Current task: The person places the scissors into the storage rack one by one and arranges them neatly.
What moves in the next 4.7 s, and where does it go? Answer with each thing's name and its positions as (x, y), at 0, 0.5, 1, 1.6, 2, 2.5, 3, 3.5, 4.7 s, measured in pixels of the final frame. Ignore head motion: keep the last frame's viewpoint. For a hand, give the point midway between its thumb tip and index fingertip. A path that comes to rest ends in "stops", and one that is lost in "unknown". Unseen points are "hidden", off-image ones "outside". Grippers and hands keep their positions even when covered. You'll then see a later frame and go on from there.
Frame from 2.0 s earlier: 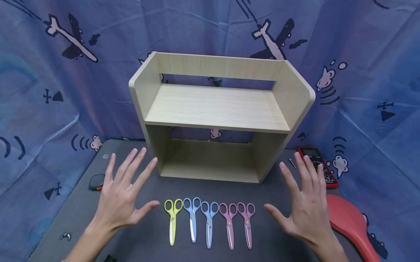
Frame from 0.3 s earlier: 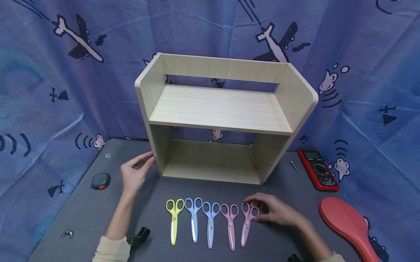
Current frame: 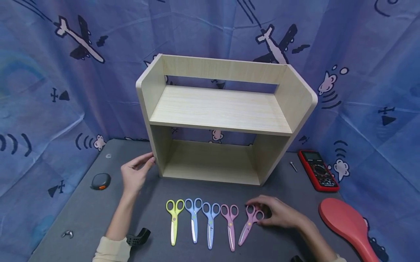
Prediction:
pink scissors: (250, 221) (258, 228) (262, 236) (262, 223) (253, 188) (235, 134) (208, 107) (186, 101) (173, 104)
right hand: (258, 212) (266, 220) (275, 232) (276, 224) (267, 195) (248, 145) (217, 115) (193, 110) (181, 118)

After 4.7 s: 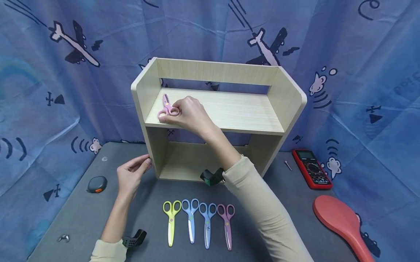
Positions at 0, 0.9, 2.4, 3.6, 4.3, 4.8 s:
pink scissors: (227, 223) (227, 223) (228, 223) (233, 226) (237, 235) (236, 225)
right hand: (176, 119) (176, 117) (232, 210) (240, 220) (250, 230) (251, 224)

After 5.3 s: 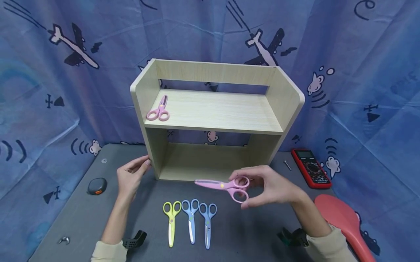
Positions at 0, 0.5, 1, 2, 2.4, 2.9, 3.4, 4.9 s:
pink scissors: (227, 186) (217, 140) (204, 106) (185, 104) (184, 108) stops
right hand: (242, 192) (231, 151) (214, 116) (191, 111) (189, 118) (188, 118) (188, 118) (214, 209)

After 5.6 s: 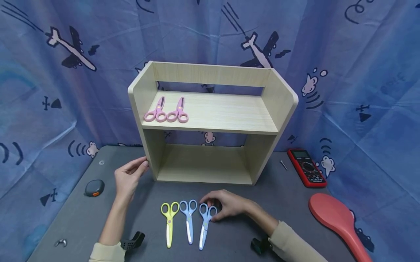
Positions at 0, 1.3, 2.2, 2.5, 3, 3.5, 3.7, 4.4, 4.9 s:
blue scissors: (205, 222) (219, 233) (216, 197) (214, 165) (204, 122) (200, 105) (200, 107) (200, 110) (199, 111)
right hand: (212, 211) (232, 228) (231, 199) (230, 172) (218, 131) (210, 113) (208, 113) (207, 118) (207, 119)

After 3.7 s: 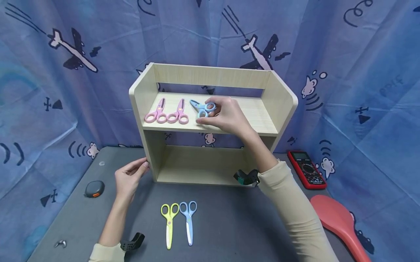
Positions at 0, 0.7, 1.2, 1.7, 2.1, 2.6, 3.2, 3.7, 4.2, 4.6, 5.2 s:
blue scissors: (189, 219) (189, 219) (189, 219) (189, 219) (189, 219) (189, 219) (189, 219) (188, 219) (192, 221) (198, 227) (204, 233)
right hand: (208, 114) (207, 120) (207, 120) (208, 120) (210, 122) (207, 161) (196, 207) (194, 207) (198, 212) (207, 224) (218, 232)

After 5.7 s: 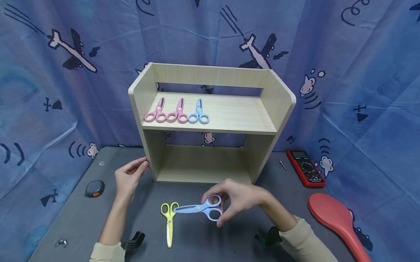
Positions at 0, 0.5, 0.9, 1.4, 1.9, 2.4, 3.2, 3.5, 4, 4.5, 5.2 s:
blue scissors: (201, 208) (205, 150) (212, 115) (218, 103) (219, 109) stops
right hand: (216, 214) (218, 161) (221, 125) (224, 111) (224, 116) (224, 120) (225, 125) (212, 152) (186, 198) (178, 212) (183, 217)

